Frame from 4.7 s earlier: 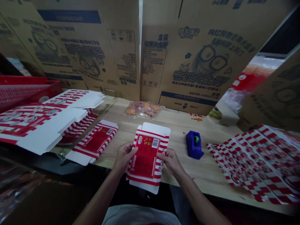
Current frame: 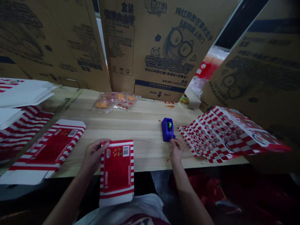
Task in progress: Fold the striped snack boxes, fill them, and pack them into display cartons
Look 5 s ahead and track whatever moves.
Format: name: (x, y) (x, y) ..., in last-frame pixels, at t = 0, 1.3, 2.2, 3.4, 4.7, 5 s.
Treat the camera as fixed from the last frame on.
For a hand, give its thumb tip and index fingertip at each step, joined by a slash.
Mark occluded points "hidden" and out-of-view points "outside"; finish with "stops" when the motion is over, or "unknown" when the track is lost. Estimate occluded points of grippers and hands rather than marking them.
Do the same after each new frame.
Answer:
red-and-white striped snack box: (117, 171) (100, 182) (111, 144) (109, 162) (106, 165) (106, 166)
clear snack pack: (115, 101) (115, 101) (115, 98) (137, 124) (149, 132) (150, 157)
clear snack pack: (103, 102) (103, 102) (103, 102) (122, 124) stops
left hand: (111, 143)/(110, 141) (113, 151)/(116, 151) (112, 147)/(116, 138) (110, 184)/(113, 151) (109, 182)/(111, 152) (110, 180)/(112, 152)
right hand: (172, 139)/(169, 140) (121, 159)/(116, 160) (104, 105)/(107, 94) (125, 118)/(129, 115) (154, 128)/(146, 117) (151, 146)/(139, 137)

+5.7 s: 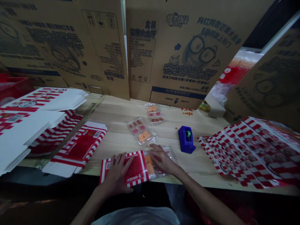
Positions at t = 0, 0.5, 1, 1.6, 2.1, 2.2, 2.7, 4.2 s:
red-and-white striped snack box: (126, 170) (125, 171) (135, 170) (139, 187) (137, 193) stops
clear snack pack: (158, 162) (149, 165) (159, 166) (141, 154) hidden hidden hidden hidden
left hand: (127, 190)/(132, 157) (128, 191)/(132, 157) (142, 186)/(130, 155) (137, 177)/(132, 159) (137, 177)/(137, 168) (136, 176)/(136, 169) (137, 176)/(137, 169) (128, 167)/(124, 162)
right hand: (155, 157)/(149, 152) (154, 167)/(153, 157) (154, 172)/(162, 172) (146, 168)/(144, 154) (136, 180)/(135, 173) (136, 181)/(132, 167) (130, 176)/(128, 171) (144, 166)/(145, 163)

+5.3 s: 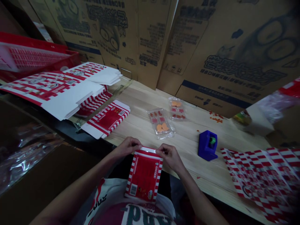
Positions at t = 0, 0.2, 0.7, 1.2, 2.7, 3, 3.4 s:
red-and-white striped snack box: (145, 175) (146, 176) (145, 175) (146, 175) (145, 175) (148, 176) (150, 178)
left hand: (144, 147)/(143, 152) (145, 151)/(147, 151) (147, 152)/(148, 150) (148, 151)/(149, 151) (152, 150)/(150, 154) (153, 150)/(152, 154) (157, 153)/(157, 156)
right hand: (157, 151)/(159, 155) (159, 152)/(161, 156) (158, 155)/(158, 156) (159, 153)/(158, 154) (211, 161)/(209, 162) (193, 152)/(193, 154) (159, 158)/(162, 157)

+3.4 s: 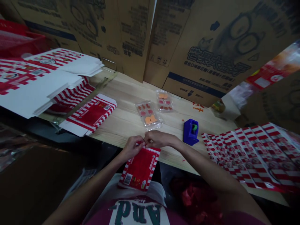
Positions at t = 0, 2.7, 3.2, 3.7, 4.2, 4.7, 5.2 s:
red-and-white striped snack box: (140, 167) hidden outside stops
red-and-white striped snack box: (91, 114) hidden hidden (156, 127) (150, 143) (152, 146) (155, 163)

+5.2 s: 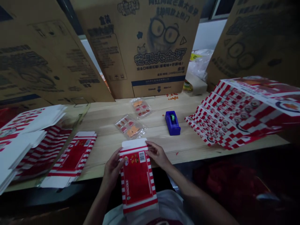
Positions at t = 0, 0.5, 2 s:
red-and-white striped snack box: (137, 176) (146, 184) (160, 187)
left hand: (125, 159)/(122, 148) (133, 159)/(129, 158) (151, 161)/(141, 157)
right hand: (145, 152)/(145, 143) (152, 155)/(152, 152) (163, 156)/(162, 156)

